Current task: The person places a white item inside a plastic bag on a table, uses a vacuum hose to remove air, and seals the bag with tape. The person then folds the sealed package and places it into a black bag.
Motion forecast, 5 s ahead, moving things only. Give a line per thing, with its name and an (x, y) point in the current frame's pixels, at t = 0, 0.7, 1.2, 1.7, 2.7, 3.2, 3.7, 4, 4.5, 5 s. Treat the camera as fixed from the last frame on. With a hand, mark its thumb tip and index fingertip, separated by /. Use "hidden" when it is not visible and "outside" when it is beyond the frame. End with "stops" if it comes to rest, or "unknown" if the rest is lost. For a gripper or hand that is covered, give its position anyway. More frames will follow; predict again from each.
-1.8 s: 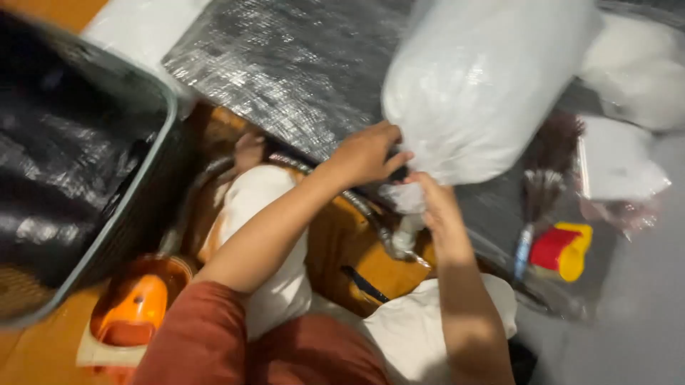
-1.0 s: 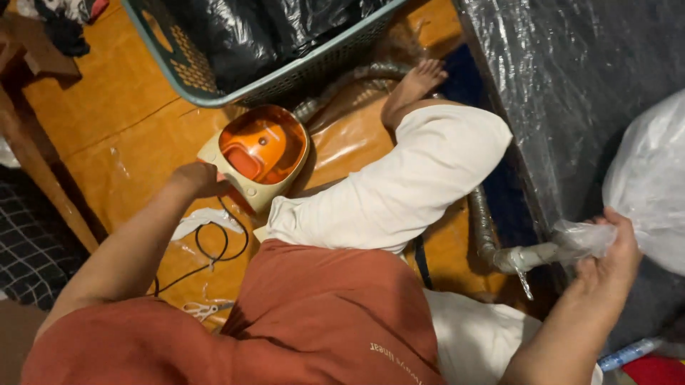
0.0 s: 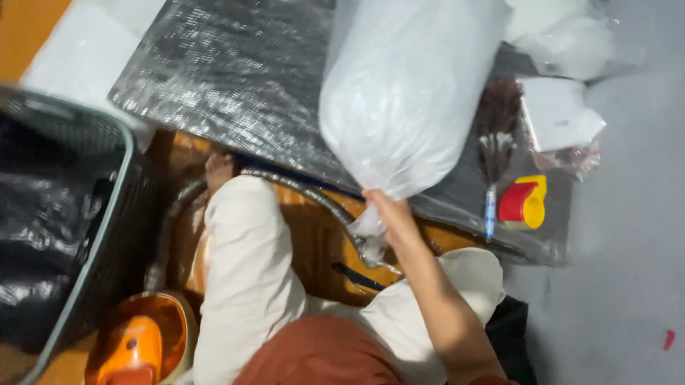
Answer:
white pillow in clear plastic bag: (407, 86) (423, 85) (420, 76) (414, 83) (412, 87) (412, 89) stops
gray vacuum hose with nozzle: (321, 199) (344, 198) hidden hidden hidden hidden (346, 192) stops
right hand: (361, 188)/(370, 189) (361, 202)/(369, 196) (364, 207)/(364, 206) (363, 209)/(364, 207) (363, 211)/(365, 214) (364, 209)/(364, 206) (362, 210)/(363, 209) (364, 209)/(365, 206) (363, 211)/(365, 216) (363, 210)/(366, 214)

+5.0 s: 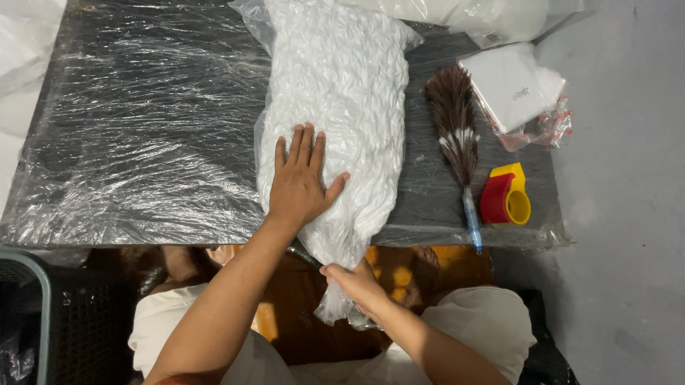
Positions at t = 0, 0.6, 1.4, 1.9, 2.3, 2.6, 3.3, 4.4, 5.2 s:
right hand: (325, 268)/(330, 270) (325, 268)/(328, 265) (325, 268)/(330, 257) (325, 267)/(330, 255) (324, 266)/(330, 258) (323, 265)/(331, 264) stops

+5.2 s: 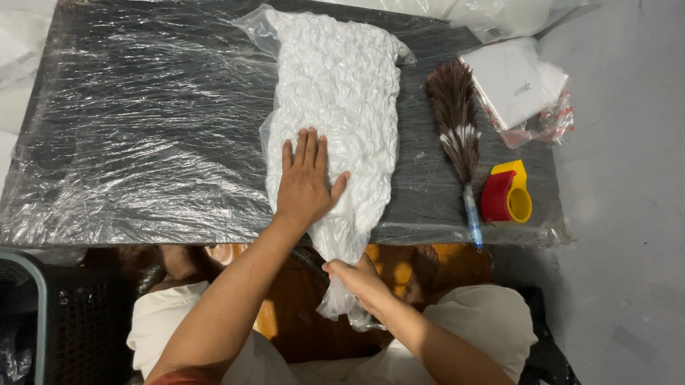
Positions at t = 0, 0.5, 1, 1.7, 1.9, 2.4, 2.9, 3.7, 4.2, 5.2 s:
white pillow in clear plastic bag: (335, 128) (335, 129) (335, 130) (332, 130) (334, 130) (332, 139) (330, 152) stops
right hand: (325, 264)/(334, 263) (325, 264)/(333, 263) (326, 262)/(334, 260) (328, 264)/(341, 260) (328, 267)/(340, 260) (331, 282)/(337, 263) (331, 298)/(333, 296) (325, 297)/(326, 287) (322, 294)/(323, 286) (321, 295)/(324, 292)

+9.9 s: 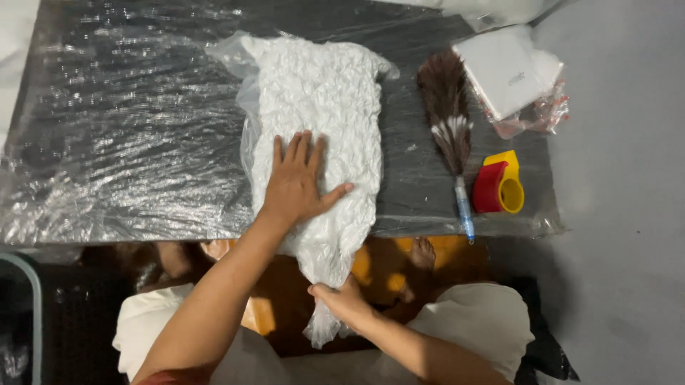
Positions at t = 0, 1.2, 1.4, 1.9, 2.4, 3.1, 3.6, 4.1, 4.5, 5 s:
white pillow in clear plastic bag: (317, 147) (321, 151) (322, 150) (318, 147) (316, 144) (317, 143) (317, 142) (317, 148) (321, 150) (331, 131)
left hand: (351, 184)/(321, 134) (385, 71)/(343, 59) (383, 66)/(338, 65) (362, 61)/(333, 34) (360, 59)/(324, 41) (354, 53)/(322, 52) (358, 51)/(322, 44) (307, 88)/(284, 74) (295, 172)/(257, 179) (302, 163)/(282, 171)
right hand: (313, 289)/(316, 286) (312, 291)/(326, 261) (313, 291)/(326, 263) (310, 291)/(321, 268) (310, 291)/(319, 270) (312, 290)/(317, 275) (310, 291)/(318, 274) (309, 290)/(313, 270) (318, 286)/(331, 273) (328, 272)/(334, 263)

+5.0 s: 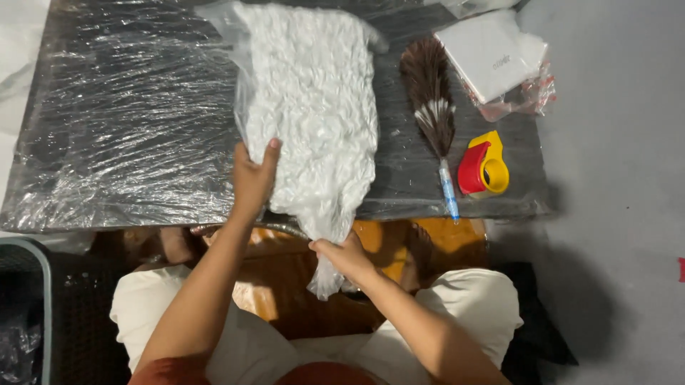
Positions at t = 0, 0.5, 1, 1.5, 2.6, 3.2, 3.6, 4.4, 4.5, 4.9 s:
white pillow in clear plastic bag: (310, 110) (314, 124) (317, 132) (312, 130) (304, 123) stops
gray vacuum hose with nozzle: (284, 228) (285, 235) (280, 247) (264, 256) (250, 269) (248, 273) (252, 271) (254, 236) stops
left hand: (281, 139)/(266, 149) (274, 189)/(254, 190) (321, 261)/(321, 245) (299, 268)/(308, 257) (321, 295)/(312, 301) (322, 325)/(309, 321) (252, 304)/(263, 303) (271, 220)/(290, 225) (273, 218)/(295, 221) (288, 218)/(307, 212)
right hand: (313, 246)/(320, 239) (307, 252)/(308, 250) (302, 228)/(306, 235) (289, 229)/(286, 237) (307, 193)/(299, 207) (319, 192)/(309, 191) (324, 180)/(325, 198) (312, 215)/(325, 216) (311, 219)/(325, 221) (314, 218)/(329, 221)

